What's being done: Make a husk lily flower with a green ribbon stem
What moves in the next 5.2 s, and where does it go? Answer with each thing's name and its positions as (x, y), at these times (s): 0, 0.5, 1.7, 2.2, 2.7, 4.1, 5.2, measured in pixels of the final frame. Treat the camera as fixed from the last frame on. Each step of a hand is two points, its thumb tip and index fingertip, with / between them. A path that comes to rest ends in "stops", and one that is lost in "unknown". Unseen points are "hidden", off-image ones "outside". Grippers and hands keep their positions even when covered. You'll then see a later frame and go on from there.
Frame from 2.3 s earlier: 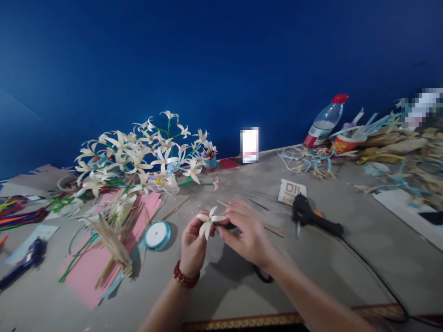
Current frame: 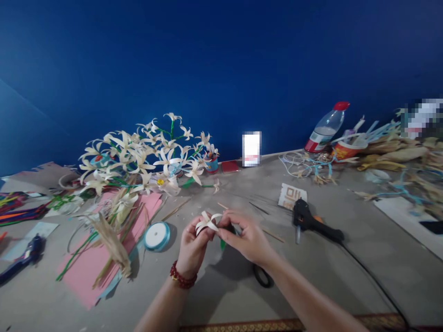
white husk lily with green ribbon stem: (210, 225) (210, 225) (197, 229) (199, 237) (204, 237) (206, 246) (212, 237)
left hand: (212, 228)/(211, 227) (214, 229)/(212, 223) (200, 231)/(202, 234) (204, 238)/(205, 240) (206, 238)/(208, 241) (207, 254)/(214, 250) (217, 242)/(216, 239)
right hand: (219, 229)/(224, 237) (220, 229)/(223, 234) outside (218, 244)/(213, 246) (266, 240)/(261, 238) (217, 251)/(223, 256) (221, 244)/(220, 242)

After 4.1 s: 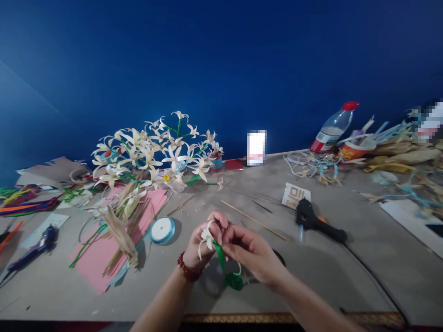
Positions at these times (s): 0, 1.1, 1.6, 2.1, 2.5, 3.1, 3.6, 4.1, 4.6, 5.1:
white husk lily with green ribbon stem: (211, 240) (217, 232) (219, 231) (219, 229) (220, 231) (221, 226) (221, 227) (212, 231) (202, 231) (205, 253)
left hand: (212, 247)/(218, 245) (221, 237)/(220, 234) (222, 236)/(220, 234) (223, 235)/(221, 233) (222, 235)/(219, 235) (224, 233)/(225, 227) (224, 235)/(223, 229) (217, 234)/(217, 235) (213, 235)/(213, 238) (214, 258)/(216, 265)
right hand: (223, 244)/(228, 250) (226, 239)/(225, 236) (228, 234)/(228, 237) (226, 234)/(229, 236) (226, 233)/(229, 236) (229, 229)/(231, 232) (228, 231)/(230, 234) (227, 240)/(226, 240) (256, 312)/(249, 313) (321, 229)/(319, 213)

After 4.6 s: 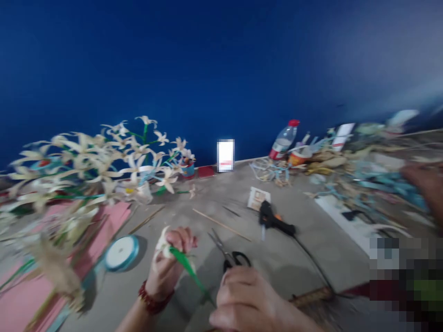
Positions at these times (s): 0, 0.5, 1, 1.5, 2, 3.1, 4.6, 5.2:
white husk lily with green ribbon stem: (168, 247) (171, 273) (180, 264) (178, 251) (168, 272) (173, 271) (171, 254) (178, 251)
black hot glue gun: (273, 220) (278, 221) (288, 222) (288, 222) (282, 222) (279, 203) (211, 300) (194, 309)
left hand: (179, 251)/(181, 253) (180, 277)/(183, 284) (186, 267)/(190, 267) (180, 262)/(183, 257) (172, 275)/(175, 272) (179, 274)/(182, 273) (179, 269)/(181, 264) (181, 267)/(186, 257)
right hand: (222, 328)/(216, 331) (280, 227)/(278, 212) (267, 233)/(258, 220) (198, 326)/(196, 314) (281, 226)/(278, 211) (284, 208)/(276, 203) (225, 284)/(227, 275) (216, 283)/(228, 289)

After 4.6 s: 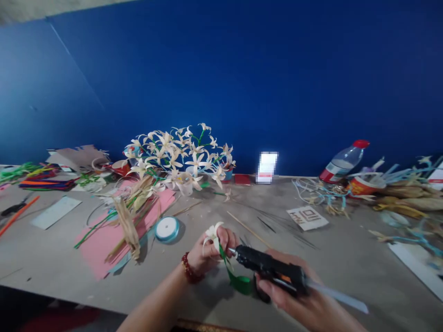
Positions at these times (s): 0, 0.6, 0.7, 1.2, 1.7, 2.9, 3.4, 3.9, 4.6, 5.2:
white husk lily with green ribbon stem: (215, 238) (220, 237) (221, 237) (221, 237) (220, 238) (218, 238) (217, 233) (224, 230) (217, 232) (219, 231)
black hot glue gun: (270, 268) (257, 269) (257, 270) (253, 274) (254, 276) (259, 281) (328, 246) (325, 244) (318, 238) (318, 238)
left hand: (223, 251)/(221, 250) (224, 251)/(226, 246) (224, 251)/(225, 246) (223, 250)/(225, 246) (223, 251)/(225, 248) (224, 248)/(226, 247) (221, 242)/(223, 246) (226, 238)/(228, 241) (225, 237)/(224, 237) (226, 237)/(225, 236)
right hand: (263, 282)/(264, 277) (255, 276)/(267, 286) (257, 275)/(267, 287) (260, 280)/(263, 285) (260, 281)/(264, 287) (263, 290)/(267, 293) (321, 254)/(320, 250) (318, 245)/(316, 233) (234, 242)/(233, 243) (233, 239)/(233, 242)

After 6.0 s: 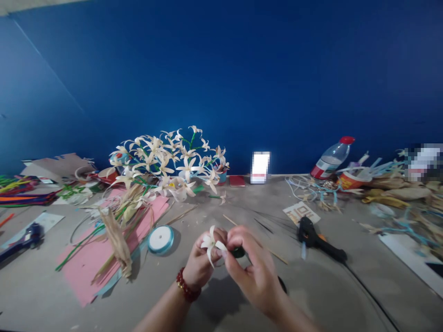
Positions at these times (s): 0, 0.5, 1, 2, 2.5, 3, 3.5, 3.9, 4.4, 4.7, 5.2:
left hand: (222, 249)/(220, 250) (221, 249)/(220, 251) (222, 251)/(221, 249) (223, 251)/(223, 246) (221, 253)/(220, 248) (221, 255)/(219, 249) (221, 248)/(221, 244) (220, 246)/(218, 241) (220, 243)/(219, 242) (221, 244)/(218, 245) (219, 244)/(215, 247)
right hand: (229, 250)/(230, 253) (229, 252)/(227, 252) (228, 251)/(227, 253) (229, 252)/(230, 252) (229, 249)/(231, 252) (228, 250)/(230, 254) (231, 255)/(230, 242) (228, 250)/(228, 248) (233, 248)/(233, 254) (233, 250)/(230, 256) (232, 252)/(228, 256)

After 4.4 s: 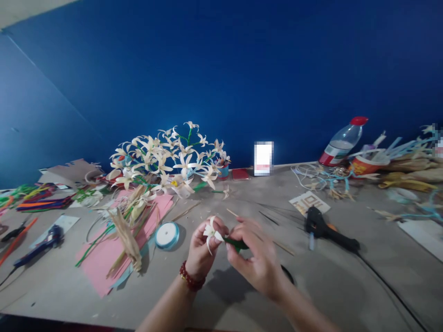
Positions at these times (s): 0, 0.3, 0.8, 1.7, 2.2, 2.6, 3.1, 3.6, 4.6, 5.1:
left hand: (219, 238)/(219, 236) (220, 238)/(218, 240) (217, 239)/(215, 241) (219, 242)/(215, 243) (218, 239)/(216, 236) (219, 241)/(216, 239) (221, 243)/(216, 241) (220, 248)/(217, 244) (219, 240)/(217, 240) (218, 245)/(220, 241)
right hand: (233, 241)/(232, 247) (232, 244)/(229, 250) (232, 246)/(227, 250) (229, 242)/(226, 241) (230, 242)/(228, 244) (228, 242)/(226, 242) (227, 241)/(228, 244) (224, 244)/(230, 249) (229, 247)/(223, 244) (230, 249)/(226, 249)

